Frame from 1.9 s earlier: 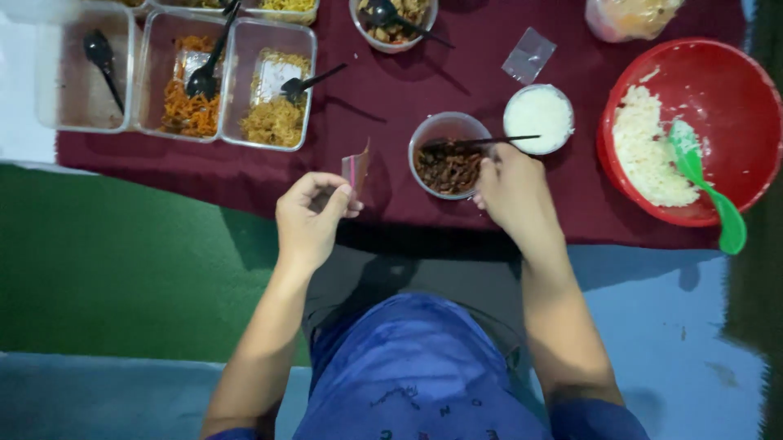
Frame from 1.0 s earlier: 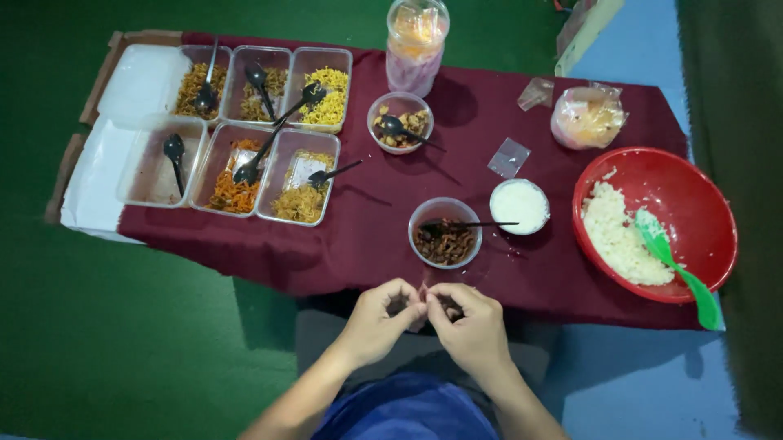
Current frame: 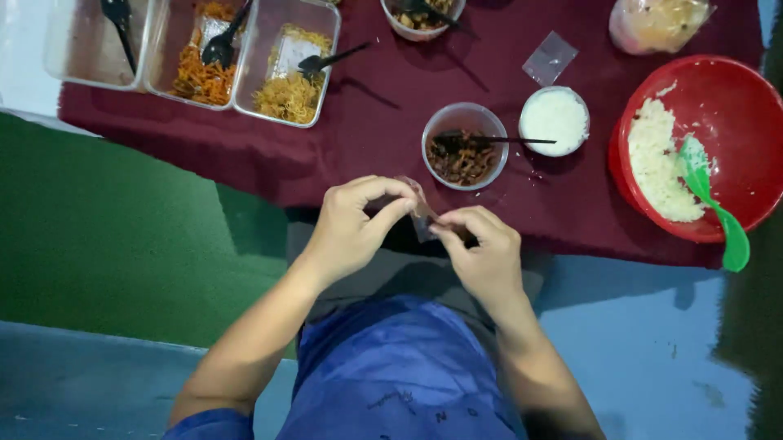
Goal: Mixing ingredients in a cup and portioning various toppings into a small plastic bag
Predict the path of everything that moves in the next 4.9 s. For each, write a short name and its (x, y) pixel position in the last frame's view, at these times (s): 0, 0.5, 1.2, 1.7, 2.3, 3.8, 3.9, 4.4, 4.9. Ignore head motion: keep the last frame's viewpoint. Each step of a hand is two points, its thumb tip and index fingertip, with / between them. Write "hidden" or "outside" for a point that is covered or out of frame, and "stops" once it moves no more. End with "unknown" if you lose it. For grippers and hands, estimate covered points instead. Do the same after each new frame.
small clear zip bag (for brown topping): (420, 211) (426, 225) (400, 190) (403, 179) (409, 172) (467, 140) (461, 143) (450, 146) (452, 145)
black plastic spork: (489, 139) (489, 139) (487, 137) (504, 133) (500, 139) (559, 125) (550, 124) (527, 116) (513, 130)
left hand: (417, 202)/(420, 199) (425, 230)/(427, 228) (402, 205)/(398, 198) (403, 192)/(401, 185) (409, 182)/(409, 176) (455, 139)/(454, 136) (458, 146)/(452, 140) (443, 154)/(438, 144) (446, 152)/(447, 138)
right hand: (433, 226)/(437, 220) (440, 224)/(445, 219) (486, 135)/(491, 125) (528, 123)/(525, 128) (537, 132)/(530, 134) (618, 106)/(611, 108) (596, 107)/(592, 111) (553, 98)/(550, 103) (531, 117)/(535, 120)

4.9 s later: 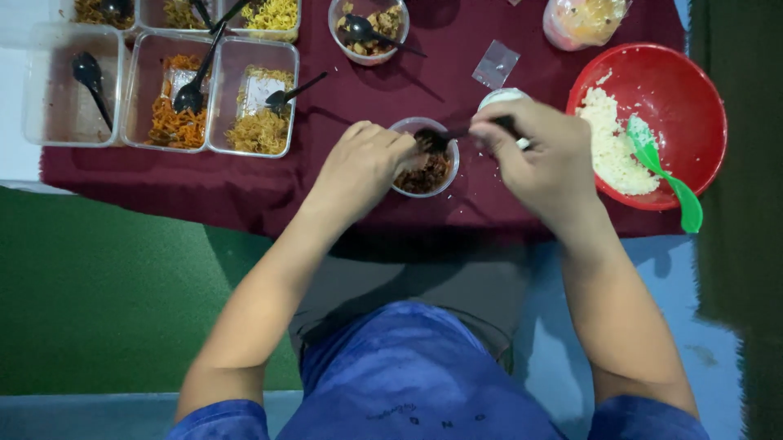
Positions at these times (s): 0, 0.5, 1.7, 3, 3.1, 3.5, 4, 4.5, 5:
small clear zip bag (for brown topping): (415, 154) (399, 151) (405, 163) (407, 179) (407, 177) (405, 176) (413, 154) (424, 147) (417, 152)
black plastic spork: (460, 132) (446, 140) (453, 129) (485, 142) (485, 142) (489, 142) (496, 141) (506, 119) (445, 132)
left hand: (411, 162)/(409, 148) (385, 152)/(391, 148) (391, 171)/(389, 167) (401, 204)/(401, 207) (404, 200)/(405, 204) (402, 194)/(406, 196) (400, 145)/(401, 147) (409, 152)/(412, 148) (409, 158)/(416, 153)
right hand: (471, 119)/(475, 121) (452, 128)/(451, 130) (470, 114)/(467, 120) (525, 129)/(518, 133) (524, 130)/(517, 132) (530, 128)/(524, 131) (548, 119)/(541, 121) (550, 95)/(543, 100) (448, 119)/(445, 114)

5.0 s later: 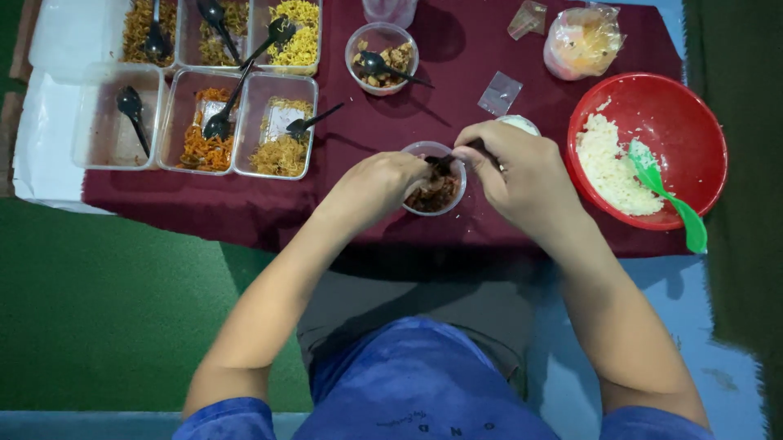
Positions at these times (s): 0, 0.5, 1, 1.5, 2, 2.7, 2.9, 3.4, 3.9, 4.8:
small clear zip bag (for brown topping): (427, 175) (430, 179) (406, 169) (407, 172) (404, 173) (404, 173) (404, 170) (426, 174) (422, 171) (420, 156)
black plastic spork: (453, 156) (453, 165) (470, 163) (467, 173) (460, 174) (463, 178) (468, 177) (495, 155) (470, 145) (458, 192)
left hand: (420, 180)/(426, 175) (422, 177)/(423, 176) (395, 174)/(396, 167) (398, 176)/(397, 171) (396, 181)/(393, 176) (396, 178)/(395, 174) (396, 176)/(395, 169) (413, 174)/(414, 173) (415, 181)/(409, 173) (411, 142)/(410, 141)
right hand: (455, 145)/(452, 141) (464, 154)/(466, 156) (492, 148)/(488, 158) (472, 164)/(476, 169) (482, 160)/(478, 171) (494, 173)/(489, 172) (503, 173)/(499, 173) (538, 139)/(533, 147) (482, 139)/(481, 141) (474, 202)/(480, 195)

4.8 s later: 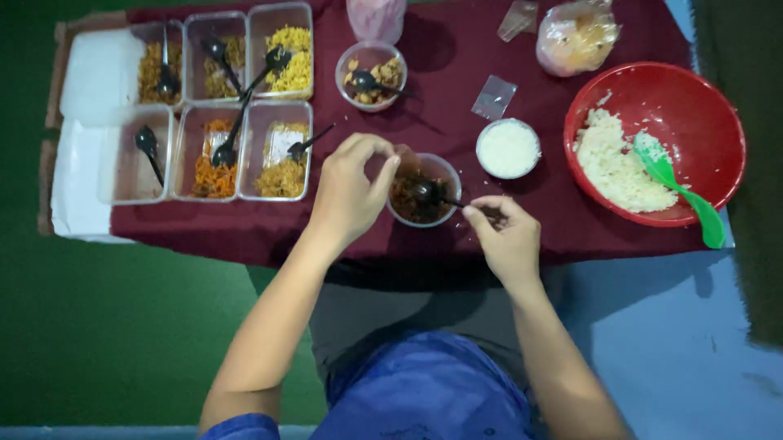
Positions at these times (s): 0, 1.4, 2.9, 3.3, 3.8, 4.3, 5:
small clear zip bag (for brown topping): (405, 171) (439, 280) (543, 176) (459, 176) stops
round plastic cup of dark brown topping: (423, 191) (423, 191) (420, 189) (381, 194) (422, 211) (482, 60) (448, 55)
black plastic spork: (453, 202) (449, 78) stops
left hand: (395, 158)/(394, 157) (424, 286)/(422, 280) (388, 187)/(389, 177) (350, 195)/(351, 185) (388, 201)/(394, 191) (389, 202)/(386, 187) (382, 203)/(381, 199)
right hand: (470, 211)/(475, 203) (434, 281)/(435, 287) (563, 171)/(555, 166) (482, 151)/(481, 139) (459, 206)/(456, 198) (523, 78)/(515, 75) (496, 87)/(506, 78)

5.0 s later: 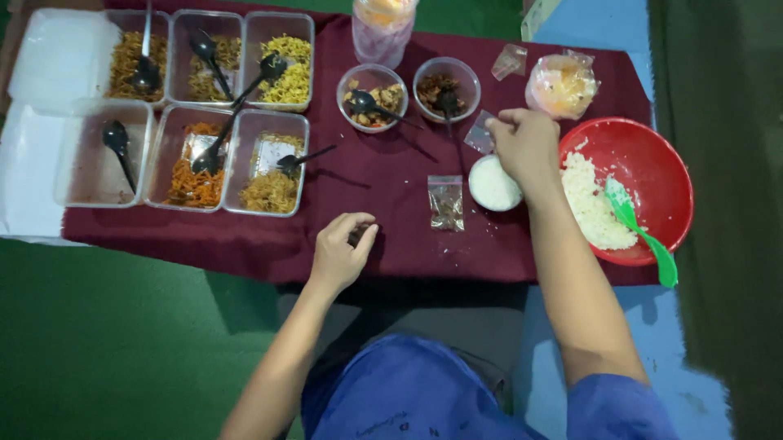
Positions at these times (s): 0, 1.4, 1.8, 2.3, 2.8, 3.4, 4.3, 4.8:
small empty clear zip bag: (509, 62) (525, 57) (548, 41) (438, 261) (368, 247) (374, 241) (369, 281) (362, 251)
left hand: (374, 226)/(373, 221) (503, 56)/(504, 59) (527, 33)/(531, 34) (435, 255)/(437, 246) (362, 253)/(362, 249) (388, 265)/(388, 259) (364, 287)/(370, 289) (363, 260)/(364, 247)
right hand: (489, 123)/(498, 115) (584, 241)/(592, 226) (568, 230)/(574, 211) (444, 252)/(442, 250) (375, 266)/(388, 223) (389, 263)/(394, 247) (387, 272)/(379, 266) (379, 263)/(378, 259)

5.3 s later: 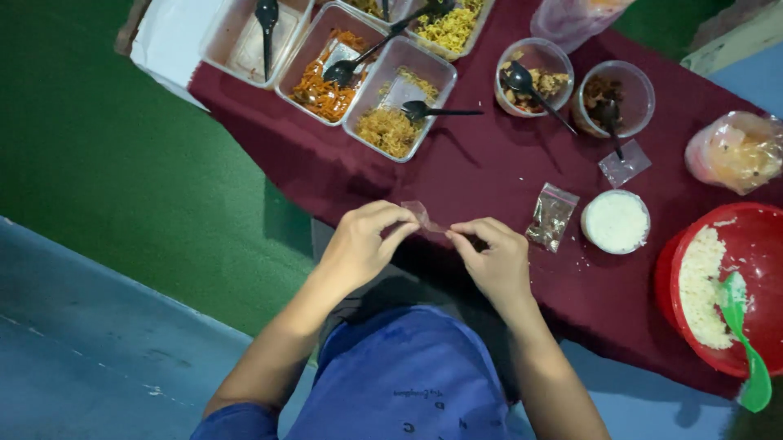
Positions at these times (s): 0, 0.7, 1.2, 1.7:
small empty clear zip bag: (425, 219) (298, 194) (270, 201) (316, 206)
rectangular container of orange shreds with spoon: (334, 64) (332, 61) (315, 56) (400, 197)
left hand: (416, 224)/(418, 220) (288, 207)/(288, 205) (263, 212)/(263, 211) (302, 213)/(302, 210)
right hand: (450, 232)/(449, 227) (336, 121)/(323, 138) (317, 122)/(310, 132) (459, 224)/(465, 254)

